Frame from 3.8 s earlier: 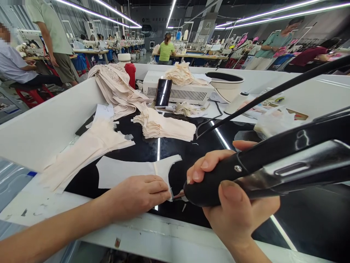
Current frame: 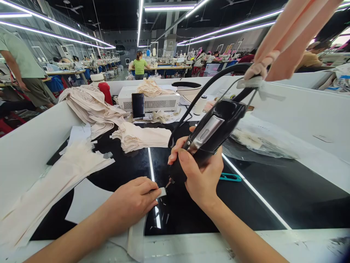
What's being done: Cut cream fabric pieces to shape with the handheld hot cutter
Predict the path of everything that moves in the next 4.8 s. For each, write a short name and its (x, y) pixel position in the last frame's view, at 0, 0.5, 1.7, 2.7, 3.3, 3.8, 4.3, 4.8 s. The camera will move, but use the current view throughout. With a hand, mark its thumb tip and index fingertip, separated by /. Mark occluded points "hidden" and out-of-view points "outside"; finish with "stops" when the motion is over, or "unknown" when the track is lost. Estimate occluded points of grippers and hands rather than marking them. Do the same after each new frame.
black handheld hot cutter: (207, 137) (202, 138) (203, 138) (210, 145) (190, 140) (201, 138) (199, 147) (205, 147)
left hand: (159, 198)/(162, 193) (159, 200)/(163, 194) (156, 197)/(160, 193) (144, 199)/(152, 198) stops
right hand: (174, 148)/(190, 141) (170, 148)/(188, 142) (173, 146)/(187, 142) (178, 154)/(193, 141) (161, 150)/(174, 139) (170, 146)/(184, 134) (167, 157)/(181, 140) (175, 153)/(189, 137)

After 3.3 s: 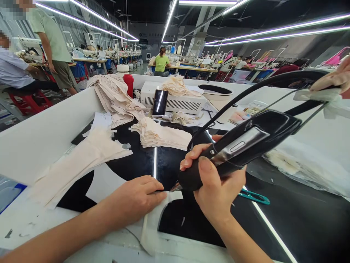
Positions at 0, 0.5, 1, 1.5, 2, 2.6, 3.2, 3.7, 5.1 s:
black handheld hot cutter: (236, 150) (250, 151) (250, 160) (257, 161) (257, 164) (258, 173) (252, 177) (245, 178) (228, 162)
cream fabric piece: (121, 186) (121, 186) (121, 186) (122, 187) (122, 187) (123, 180) (127, 177) (128, 181) (127, 182)
left hand: (161, 198)/(167, 196) (158, 195)/(166, 199) (159, 198)/(166, 196) (158, 198)/(165, 198) (139, 199)/(159, 194) (139, 187)/(151, 192) (133, 191)/(149, 195) (134, 201)/(152, 199) (149, 228)/(157, 206)
right hand: (197, 153)/(211, 145) (207, 152)/(224, 142) (206, 163)/(221, 148) (214, 161)/(231, 146) (202, 164)/(228, 153) (193, 171)/(226, 165) (189, 176)/(223, 165) (183, 182)/(215, 168) (184, 165)/(202, 150)

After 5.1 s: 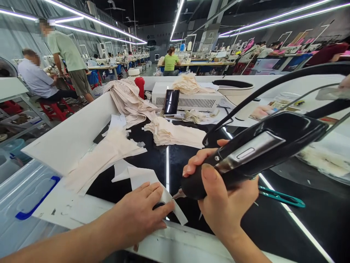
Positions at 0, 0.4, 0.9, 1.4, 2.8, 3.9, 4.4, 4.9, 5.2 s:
black handheld hot cutter: (249, 155) (241, 151) (224, 148) (211, 141) (293, 166) (294, 173) (277, 159) (273, 155) (260, 150)
cream fabric piece: (143, 179) (144, 178) (143, 177) (144, 176) (157, 189) (156, 181) stops
left hand: (166, 224)/(173, 203) (164, 225)/(173, 204) (158, 222)/(170, 204) (161, 221)/(171, 204) (158, 188)/(160, 186) (171, 206)/(180, 206) (171, 203)/(181, 207) (169, 204)/(181, 208) (169, 205)/(182, 209)
right hand: (202, 159)/(220, 145) (192, 155)/(215, 150) (184, 153)/(202, 147) (178, 147)/(192, 143) (224, 168)/(246, 163) (225, 176)/(244, 162) (225, 161)/(243, 146) (218, 158)/(235, 145) (213, 153)/(229, 141)

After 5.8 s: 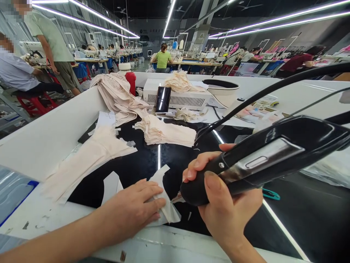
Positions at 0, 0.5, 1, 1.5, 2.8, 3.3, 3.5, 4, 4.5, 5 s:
black handheld hot cutter: (262, 159) (259, 161) (246, 148) (235, 145) (242, 144) (230, 138) (223, 137) (222, 133) (256, 142) (235, 147)
cream fabric piece: (152, 191) (151, 190) (152, 193) (154, 195) (152, 208) (153, 207) (153, 207) (152, 206) (151, 204) (151, 200)
left hand: (161, 213)/(166, 203) (158, 209)/(166, 202) (159, 208)/(167, 201) (166, 219)/(170, 202) (147, 187)/(161, 193) (147, 186)/(162, 192) (147, 184)/(163, 192) (145, 181)/(165, 181) (151, 197)/(162, 171) (150, 188)/(160, 168)
right hand: (205, 166)/(223, 149) (204, 165)/(222, 147) (195, 153)/(214, 141) (190, 150)/(207, 140) (195, 149)/(213, 136) (188, 144)/(204, 135) (185, 141)/(201, 133) (185, 137)/(203, 134) (207, 147)/(227, 144) (195, 151)/(208, 146)

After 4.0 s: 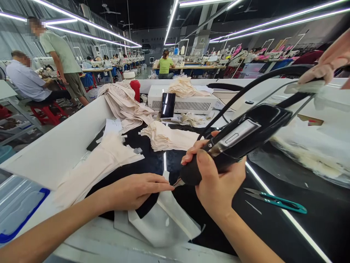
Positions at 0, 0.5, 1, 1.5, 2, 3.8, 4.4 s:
left hand: (153, 190)/(174, 190) (161, 208)/(170, 179) (159, 198)/(168, 177) (163, 203)/(169, 184) (165, 205)/(171, 184) unknown
right hand: (195, 146)/(213, 143) (219, 156)/(240, 153) (207, 162)/(220, 155) (176, 155)/(187, 148) (178, 157)/(191, 148) (165, 162)/(191, 143) (248, 182)/(262, 153)

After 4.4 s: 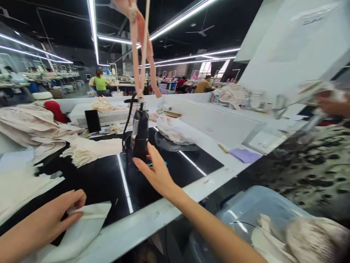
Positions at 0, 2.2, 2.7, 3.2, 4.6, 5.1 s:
teal thread snips: (165, 164) hidden hidden outside outside outside

